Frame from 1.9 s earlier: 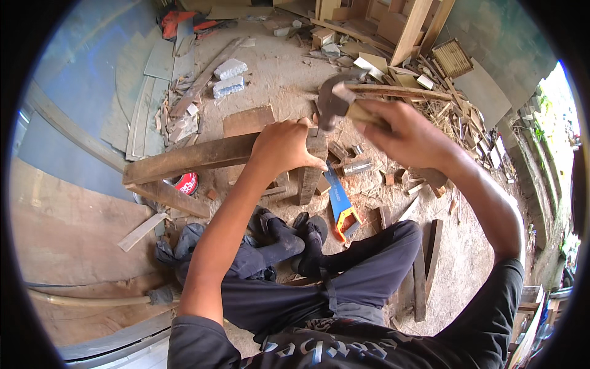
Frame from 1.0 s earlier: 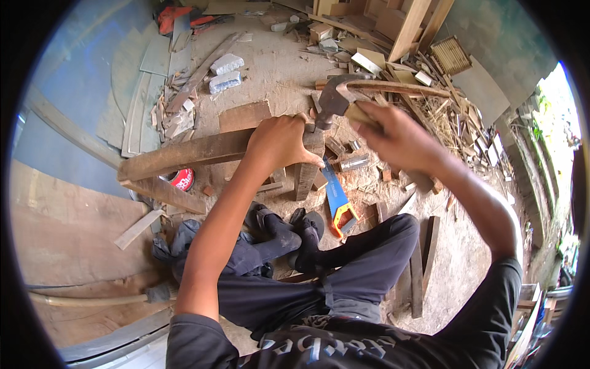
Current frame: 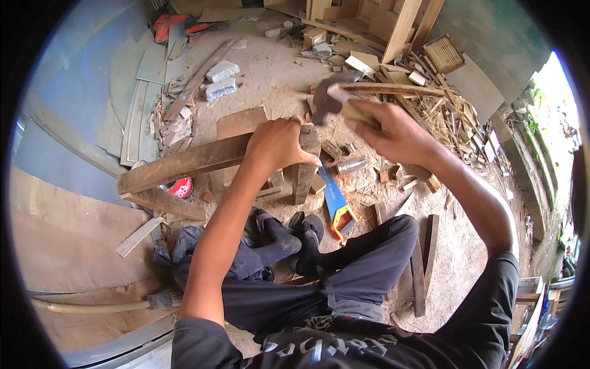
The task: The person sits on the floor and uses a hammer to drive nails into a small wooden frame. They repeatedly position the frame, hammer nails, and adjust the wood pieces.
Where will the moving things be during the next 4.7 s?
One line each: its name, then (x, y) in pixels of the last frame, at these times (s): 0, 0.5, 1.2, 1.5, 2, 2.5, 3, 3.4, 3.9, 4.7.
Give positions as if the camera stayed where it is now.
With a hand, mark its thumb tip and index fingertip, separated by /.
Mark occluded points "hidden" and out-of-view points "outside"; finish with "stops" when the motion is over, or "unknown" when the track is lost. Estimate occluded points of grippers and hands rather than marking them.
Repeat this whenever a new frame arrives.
claw hammer with wooden handle: (358, 113) (361, 108) (358, 75) (345, 108) (362, 118) (365, 208) (372, 180) (387, 151) (370, 179) (361, 214)
wooden frame with two legs: (216, 154) (210, 147) (212, 152) (211, 155) (216, 152) (229, 153) (231, 151) (219, 154) (218, 152) (204, 160)
left hand: (317, 164)/(292, 129) (302, 161)/(288, 117) (269, 145)/(273, 133) (272, 147)/(274, 132) (272, 153)/(267, 131) (299, 160)/(286, 127) (305, 166)/(282, 128) (296, 166)/(275, 131) (304, 159)/(281, 125) (254, 164)/(252, 132)
right hand: (356, 123)/(351, 108) (356, 123)/(358, 122) (359, 81)/(357, 88) (349, 128)/(356, 129) (334, 123)/(343, 130) (355, 208)/(359, 214) (370, 175)/(357, 180) (374, 145)/(357, 152) (364, 173)/(356, 184) (353, 218)/(357, 222)

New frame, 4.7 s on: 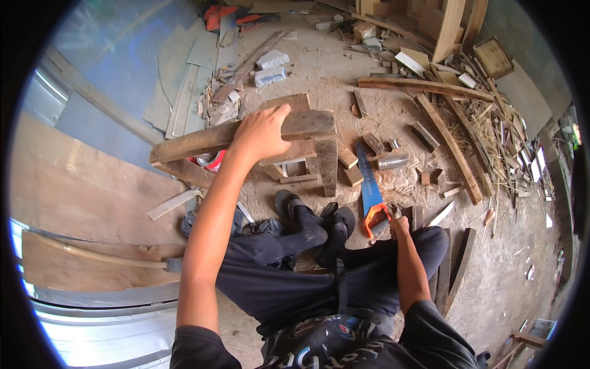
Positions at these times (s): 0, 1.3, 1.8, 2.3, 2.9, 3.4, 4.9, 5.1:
claw hammer with wooden handle: (397, 215) (369, 214) (369, 214) (369, 214) (369, 214) hidden hidden hidden
wooden frame with two legs: (235, 134) (247, 131) (258, 82) (261, 68) (253, 96) (235, 128) (226, 113) (227, 112)
black plastic bag: (192, 224) (192, 224) (192, 224) (192, 224) (192, 224) (192, 224) (231, 221) (231, 222)
left hand: (283, 142)/(284, 112) (291, 136)/(294, 111) (273, 100)/(273, 67) (273, 90)/(276, 62) (230, 119)/(230, 95) (202, 175)/(190, 156) (243, 224)/(243, 223) (244, 218)/(243, 218)
right hand: (389, 219)/(393, 224) (318, 141)/(339, 106) (307, 96)/(331, 69) (314, 84)/(325, 60) (315, 112)/(343, 78) (254, 137)/(263, 111) (265, 114)/(270, 94) (265, 110)/(271, 89)

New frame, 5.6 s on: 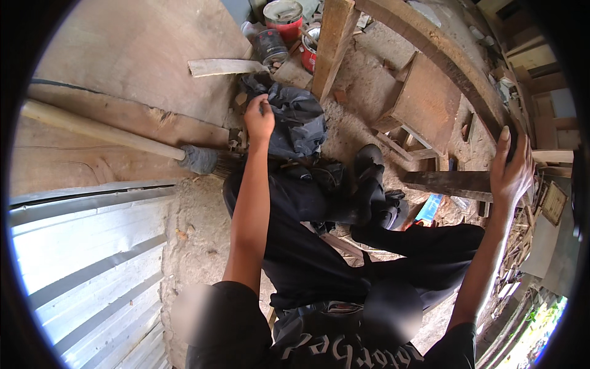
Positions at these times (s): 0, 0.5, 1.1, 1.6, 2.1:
wooden frame with two legs: (444, 57) (450, 63) (453, 79) stops
black plastic bag: (289, 120) (310, 121) (300, 124) (295, 121) (348, 128)
left hand: (268, 99)/(264, 94) (338, 138)/(333, 136) (278, 97)/(247, 83) (274, 120)/(273, 118) (338, 145)/(323, 120)
right hand: (506, 131)/(516, 119) (503, 135)/(516, 120) (480, 147)/(500, 135) (311, 152)/(313, 130) (393, 150)/(389, 151)

